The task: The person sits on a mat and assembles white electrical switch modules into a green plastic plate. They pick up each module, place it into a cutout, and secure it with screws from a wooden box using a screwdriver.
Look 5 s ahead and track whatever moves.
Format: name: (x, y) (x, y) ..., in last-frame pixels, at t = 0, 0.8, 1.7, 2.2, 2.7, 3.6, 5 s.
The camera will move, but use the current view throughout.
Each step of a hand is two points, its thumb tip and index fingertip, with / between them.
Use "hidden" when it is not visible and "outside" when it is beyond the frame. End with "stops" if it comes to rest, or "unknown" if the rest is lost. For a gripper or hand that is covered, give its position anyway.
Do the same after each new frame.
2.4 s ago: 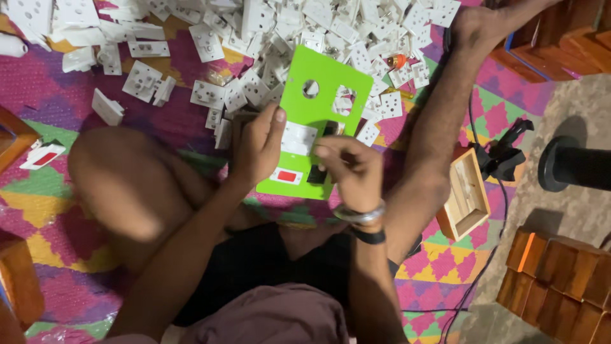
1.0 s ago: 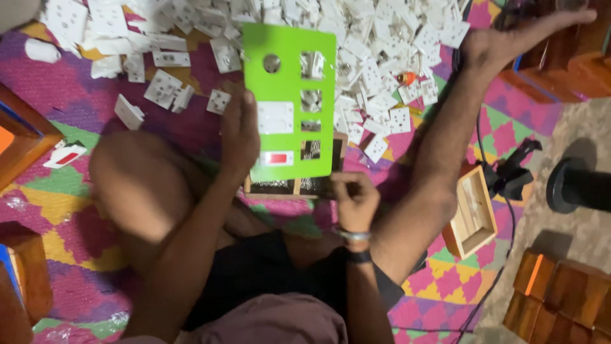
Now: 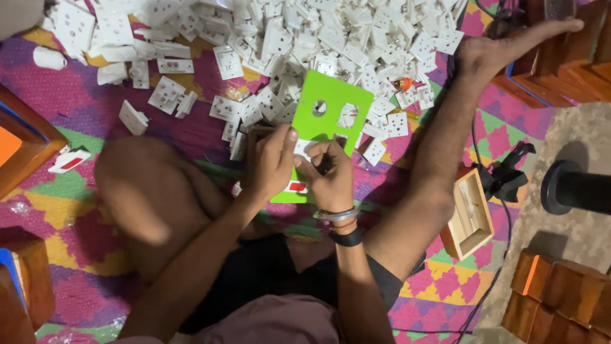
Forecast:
green plastic switch plate with fitted modules: (320, 134) (330, 140) (322, 152) (327, 158) (333, 168) (327, 164) (345, 162)
left hand: (292, 131)/(293, 136) (304, 140)/(310, 128) (289, 151)/(290, 134) (312, 164)/(315, 147) (321, 173)/(321, 155) (302, 161)/(303, 146) (332, 210)/(341, 168)
right hand: (294, 162)/(310, 156) (349, 155)/(354, 143) (348, 166)/(352, 150) (345, 165)/(345, 155) (352, 175)/(354, 158) (353, 172)/(354, 159) (354, 184)/(354, 170)

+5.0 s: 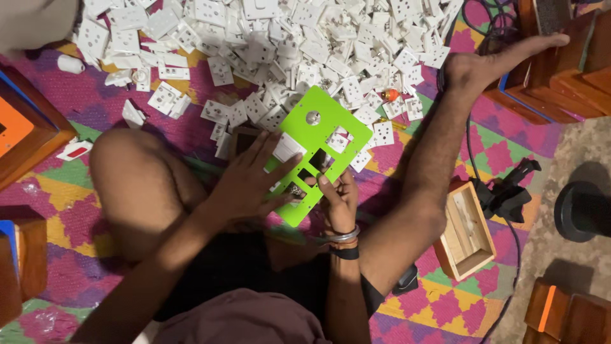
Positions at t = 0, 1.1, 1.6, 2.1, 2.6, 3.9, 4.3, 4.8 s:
green plastic switch plate with fitted modules: (311, 155) (217, 79) (228, 87) (230, 88) (245, 101) (252, 106) stops
left hand: (295, 199)/(301, 156) (201, 101)/(232, 87) (216, 111)/(241, 98) (205, 112)/(237, 104) (227, 130)/(251, 123) (233, 135)/(249, 134) (233, 136)/(248, 133) (237, 139)/(253, 135)
right hand: (323, 179)/(324, 166) (275, 165)/(277, 153) (266, 171)/(271, 167) (269, 175)/(266, 163) (290, 125)/(286, 123) (278, 120)/(288, 129) (280, 128)/(283, 125) (279, 130)/(281, 122)

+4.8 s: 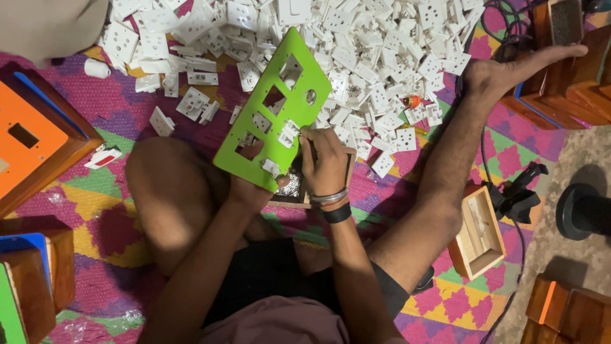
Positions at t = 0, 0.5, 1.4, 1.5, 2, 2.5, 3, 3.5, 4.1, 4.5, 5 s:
green plastic switch plate with fitted modules: (273, 113) (273, 115) (254, 107) (254, 103) (270, 109) (269, 110) (269, 111) (266, 113) (272, 113) (270, 111) (276, 113)
left hand: (257, 146)/(272, 141) (252, 145)/(276, 139) (240, 141)/(266, 131) (238, 141)/(265, 131) (254, 144)/(274, 140) (253, 145)/(273, 143) (250, 145)/(269, 142) (247, 144)/(268, 139) (253, 148)/(270, 145) (251, 148)/(270, 143) (257, 149)/(272, 146)
right hand: (302, 138)/(304, 130) (325, 127)/(316, 138) (280, 177)/(284, 180) (285, 193)/(288, 192) (303, 145)/(299, 145) (297, 145)/(294, 147) (292, 148)/(299, 153) (294, 155)/(302, 144) (295, 150)/(300, 143) stops

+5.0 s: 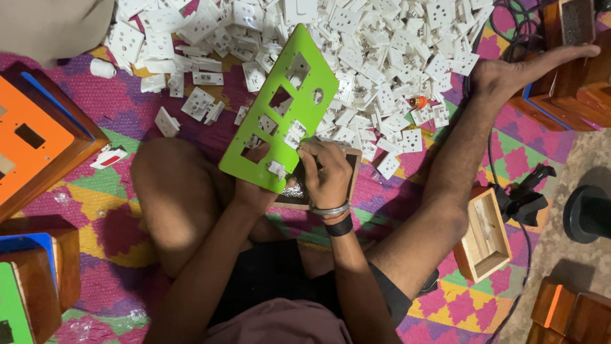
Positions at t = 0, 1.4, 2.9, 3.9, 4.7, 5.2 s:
green plastic switch plate with fitted modules: (281, 113) (267, 115) (285, 122) (283, 121) (292, 128) (284, 123)
left hand: (261, 149)/(276, 146) (248, 140)/(279, 139) (267, 156)/(276, 142) (263, 154)/(279, 146) (273, 157)/(286, 152) (265, 153)/(283, 150)
right hand: (303, 151)/(306, 144) (289, 175)/(293, 152) (309, 169)/(308, 164) (312, 162)/(309, 164) (308, 163)/(307, 168) (304, 164)/(307, 162)

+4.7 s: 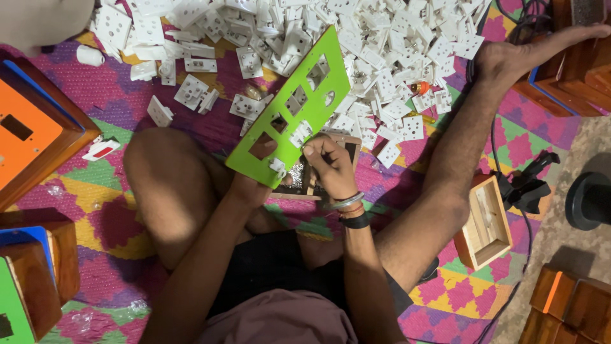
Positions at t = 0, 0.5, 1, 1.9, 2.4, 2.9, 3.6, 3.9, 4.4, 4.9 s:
green plastic switch plate with fitted modules: (289, 112) (281, 107) (270, 103) (293, 114) (289, 115) (289, 164) (317, 209) (315, 212) (320, 209) (314, 204)
left hand: (270, 143)/(284, 137) (262, 138)/(280, 135) (251, 130)/(275, 127) (272, 150)/(284, 133) (271, 148)/(283, 141) (264, 184)/(295, 182) (295, 233)/(317, 232) (294, 232)/(316, 234) (304, 239)/(320, 229) (286, 228)/(316, 229)
right hand: (307, 149)/(306, 154) (303, 149)/(306, 147) (306, 164)/(294, 156) (310, 146)/(310, 150) (306, 152)/(310, 149) (331, 195)/(321, 200) (332, 242)/(333, 250) (333, 247)/(330, 247) (335, 249)/(331, 244) (349, 241)/(340, 240)

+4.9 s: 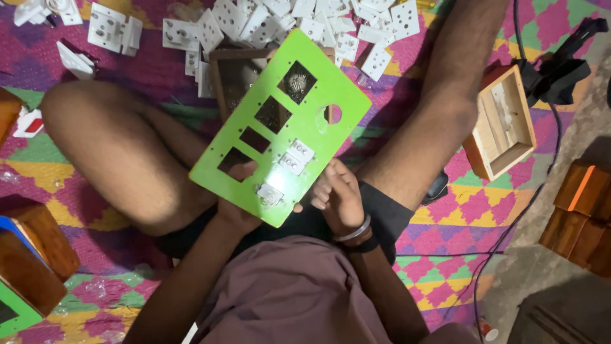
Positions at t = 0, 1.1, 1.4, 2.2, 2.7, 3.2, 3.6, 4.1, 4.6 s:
green plastic switch plate with fitted modules: (281, 129) (198, 79) (220, 91) (288, 145) (301, 165) (298, 160) (304, 158) (300, 155) (311, 150)
left hand: (251, 162)/(288, 159) (185, 138)/(229, 114) (212, 141)/(233, 104) (268, 174)/(262, 123) (277, 182)/(291, 167) (278, 190)/(273, 159) (282, 196)/(238, 132) (257, 159)/(257, 142) (295, 214)/(298, 150)
right hand: (330, 167)/(320, 167) (298, 105)/(297, 108) (297, 109)/(303, 108) (311, 154)/(315, 145) (289, 150)/(281, 141) (348, 131)/(358, 132) (338, 168)/(329, 175) (332, 167)/(323, 177) (345, 149)/(332, 167)

